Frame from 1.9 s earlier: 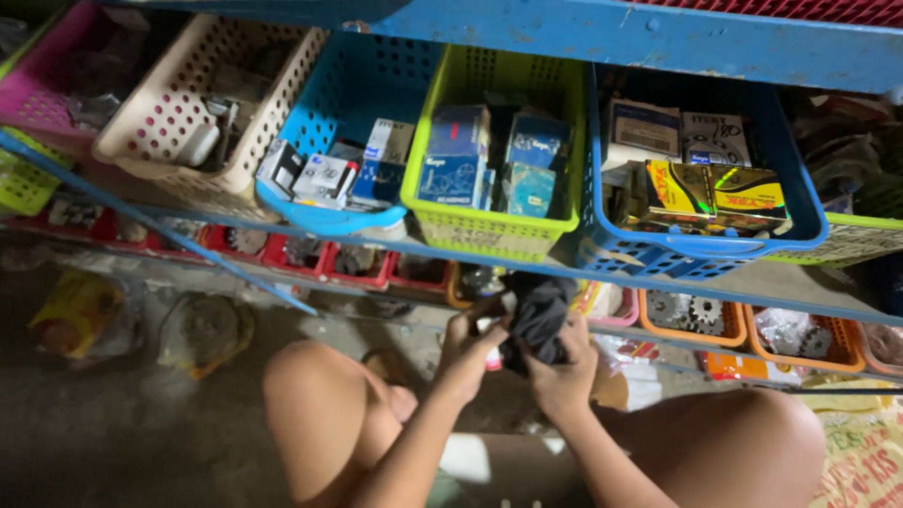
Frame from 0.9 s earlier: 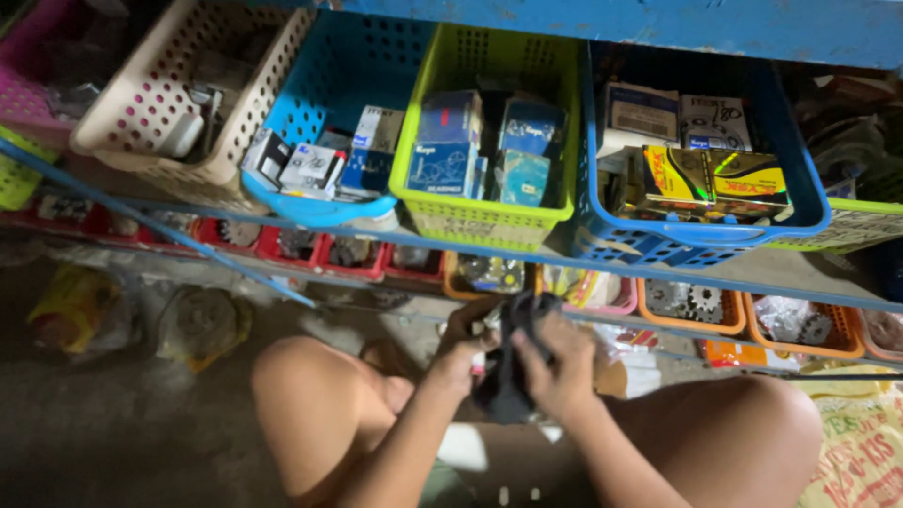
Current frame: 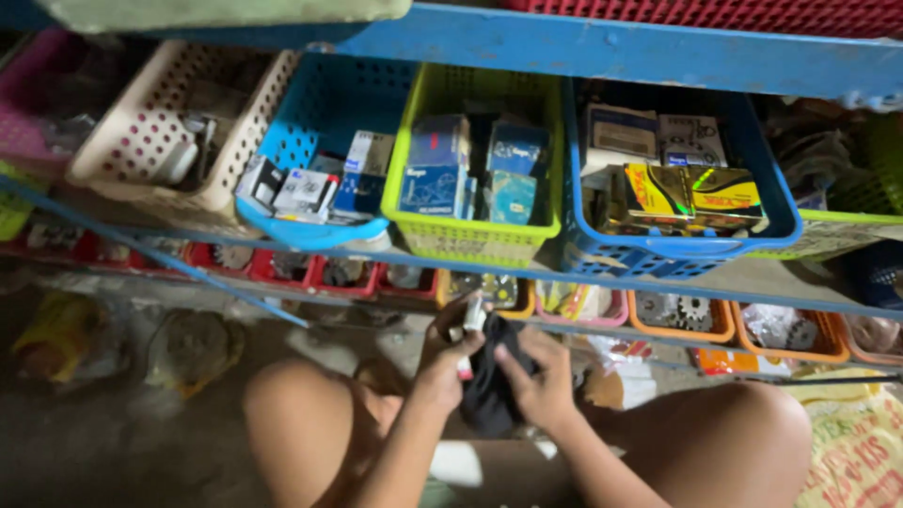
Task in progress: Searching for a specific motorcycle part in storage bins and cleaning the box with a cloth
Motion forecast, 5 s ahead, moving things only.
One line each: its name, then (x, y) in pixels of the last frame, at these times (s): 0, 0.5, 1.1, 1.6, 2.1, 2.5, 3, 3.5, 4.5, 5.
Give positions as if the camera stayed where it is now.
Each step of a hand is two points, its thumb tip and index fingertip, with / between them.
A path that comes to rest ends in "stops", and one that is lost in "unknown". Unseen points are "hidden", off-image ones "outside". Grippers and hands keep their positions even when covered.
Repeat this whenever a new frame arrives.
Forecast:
black cloth: (492, 378) (497, 362) (502, 358) (505, 366) (494, 372) (513, 363) (495, 371) (511, 372) (492, 363) (502, 357)
small white bearing box: (474, 316) (479, 316) (476, 315) (484, 324) (480, 317) (478, 322) (477, 326) (479, 335) (470, 336) (476, 329)
left hand: (484, 338)/(477, 298) (485, 339)/(478, 303) (481, 336)/(474, 294) (492, 341)/(482, 302) (483, 335)/(478, 302) (471, 336)/(477, 298) (480, 346)/(483, 298) (455, 336)/(486, 306) (465, 358)/(482, 309) (487, 362)/(483, 313)
right hand: (499, 353)/(507, 360) (497, 358)/(512, 362) (510, 341)/(517, 337) (516, 329)/(522, 332) (494, 352)/(502, 355) (520, 329)/(535, 347) (500, 347)/(521, 372) (519, 337)/(529, 358) (500, 360)/(510, 366) (505, 361)/(509, 361)

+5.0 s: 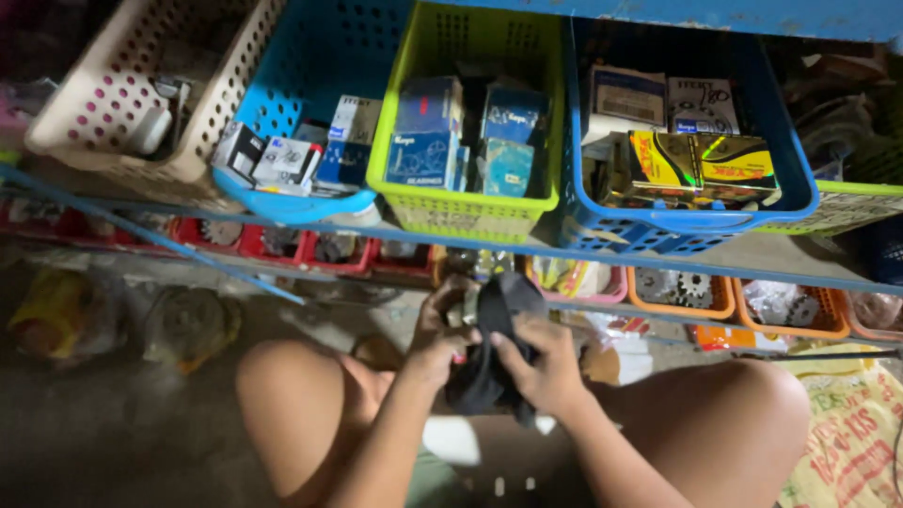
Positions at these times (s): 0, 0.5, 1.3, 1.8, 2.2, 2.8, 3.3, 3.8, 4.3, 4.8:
black cloth: (495, 339) (525, 328) (518, 323) (526, 314) (520, 312) (515, 348) (521, 385) (506, 371) (380, 294) (351, 282)
small white bearing box: (468, 309) (496, 343) (495, 342) (509, 329) (494, 318) (503, 319) (497, 320) (509, 303) (487, 237) (278, 154)
small black, white and red bearing box: (459, 351) (462, 356) (468, 346) (483, 345) (481, 351) (471, 357) (458, 351) (444, 339) (352, 337) (339, 327)
left hand: (480, 343)/(476, 293) (476, 332)/(471, 329) (487, 327)/(492, 301) (502, 328)/(501, 300) (502, 326)/(504, 299) (491, 329)/(504, 293) (485, 320)/(497, 304) (467, 357)/(480, 313) (343, 304)/(336, 272) (328, 289)/(329, 274)
right hand: (498, 342)/(503, 342) (508, 318)/(517, 315) (468, 367)/(513, 299) (503, 339)/(529, 301) (515, 342)/(519, 329) (534, 319)/(536, 318) (521, 331)/(520, 278) (521, 314)/(512, 285) (477, 275)/(469, 214) (278, 170)/(266, 128)

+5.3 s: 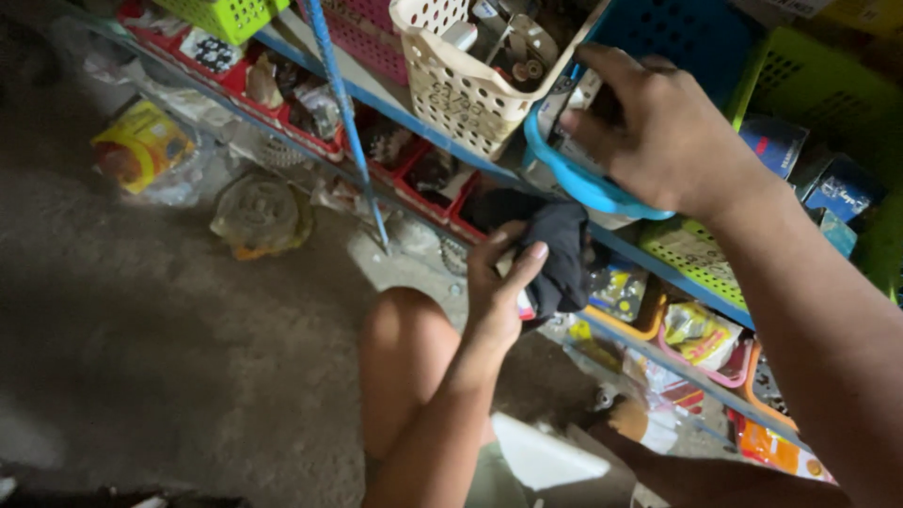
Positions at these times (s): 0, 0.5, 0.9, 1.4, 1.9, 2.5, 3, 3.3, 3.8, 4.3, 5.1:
black cloth: (547, 254) (547, 256) (549, 256) (554, 264) (562, 267) (672, 366) (631, 374) (630, 364) (602, 375) (622, 365) (632, 385)
small white bearing box: (576, 102) (588, 96) (564, 117) (573, 108) (583, 97) stops
small black, white and red bearing box: (519, 294) (519, 294) (521, 292) (522, 293) (530, 306) (610, 329) (613, 325) (614, 322) (616, 319) (610, 319) (600, 318)
left hand: (540, 254)/(542, 243) (541, 256)/(546, 245) (542, 255)/(548, 243) (545, 254)/(548, 244) (546, 260)/(546, 238) (601, 283)/(630, 276) (580, 318)/(602, 323) (566, 327)/(586, 328) (591, 312)/(619, 306) (615, 341)/(627, 327) (587, 303)/(604, 311)
right hand: (575, 123)/(585, 50) (585, 125)/(590, 64) (562, 150)/(573, 65) (531, 213)/(581, 34) (592, 328)/(604, 297) (724, 369)/(698, 359) (611, 390)/(648, 353) (631, 367)/(652, 350) (608, 370)/(630, 351) (650, 347)/(669, 328) (619, 408)/(651, 390)

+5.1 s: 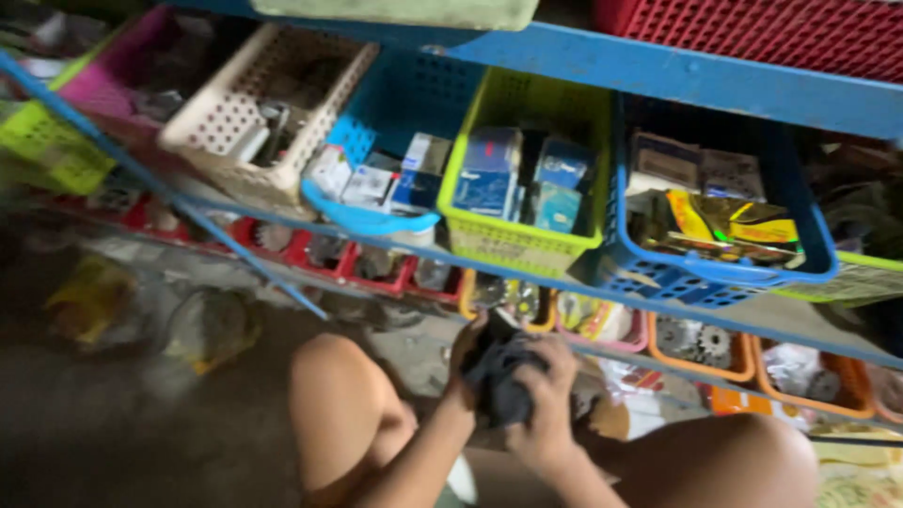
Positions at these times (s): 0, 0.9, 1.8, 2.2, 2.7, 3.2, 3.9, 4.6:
black cloth: (504, 375) (507, 359) (543, 323) (532, 339) (509, 375) (548, 344) (551, 377) (550, 376)
small black, white and red bearing box: (498, 323) hidden (502, 323) (499, 321) (499, 324) (510, 342) (503, 344) (499, 342)
left hand: (480, 314)/(502, 315) (489, 327)/(509, 320) (481, 309)/(508, 298) (478, 301)/(511, 282) (481, 312)/(509, 297) (502, 332)/(522, 315) (509, 365)/(517, 314) (517, 387)/(504, 290)
right hand: (504, 400)/(515, 374) (513, 382)/(522, 339) (550, 351)/(553, 302) (546, 357)/(543, 315) (506, 393)/(506, 357) (548, 351)/(571, 313) (548, 379)/(556, 344) (547, 366)/(553, 343)

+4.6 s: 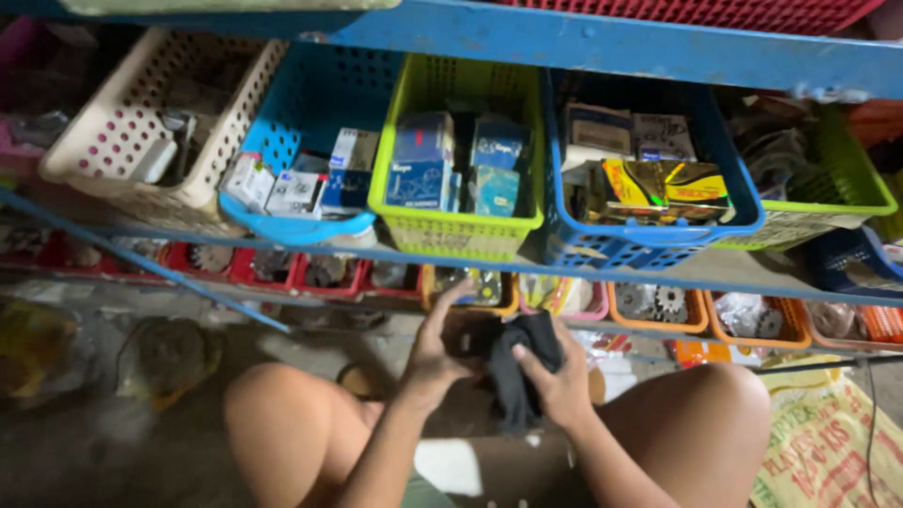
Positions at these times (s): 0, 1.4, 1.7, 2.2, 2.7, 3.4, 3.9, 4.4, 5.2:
black cloth: (523, 364) (528, 355) (520, 353) (522, 375) (538, 356) (538, 351) (526, 350) (454, 385) (390, 396)
small black, white and red bearing box: (470, 336) (478, 327) (480, 346) (490, 341) (495, 366) (490, 349) (490, 334) (460, 333) (317, 273)
left hand: (491, 380)/(471, 283) (483, 353)/(477, 296) (503, 374)/(501, 311) (508, 383)/(501, 316) (506, 404)/(505, 341) (510, 389)/(509, 319) (488, 361)/(488, 306) (483, 364)/(459, 298) (359, 334)/(346, 309)
right hand: (520, 354)/(524, 330) (540, 340)/(541, 319) (519, 355)/(530, 328) (515, 379)/(527, 346) (527, 354)/(544, 317) (531, 354)/(543, 320) (524, 366)/(526, 308) (465, 365)/(479, 303) (393, 257)/(386, 209)

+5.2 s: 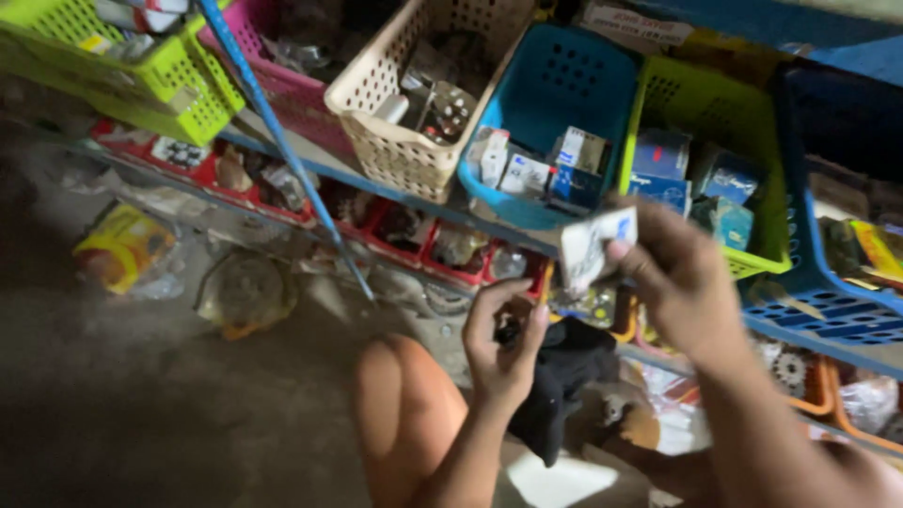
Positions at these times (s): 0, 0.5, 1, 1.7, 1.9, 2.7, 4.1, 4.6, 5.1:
black cloth: (562, 381) (535, 367) (533, 372) (535, 376) (535, 378) (535, 375) outside (496, 41) (478, 39)
small black, white and red bearing box: (597, 246) (543, 105) (531, 131) (530, 133) (527, 142) (527, 142) hidden hidden hidden
left hand: (541, 313)/(528, 286) (522, 293)/(520, 283) (527, 297)/(528, 286) (534, 296)/(534, 288) (535, 298)/(535, 291) (528, 296)/(528, 287) unknown
right hand: (611, 249)/(611, 201) (565, 93)/(567, 63) (547, 127)/(538, 116) (546, 135)/(546, 118) (546, 136)/(541, 113) (629, 242)/(625, 211) unknown

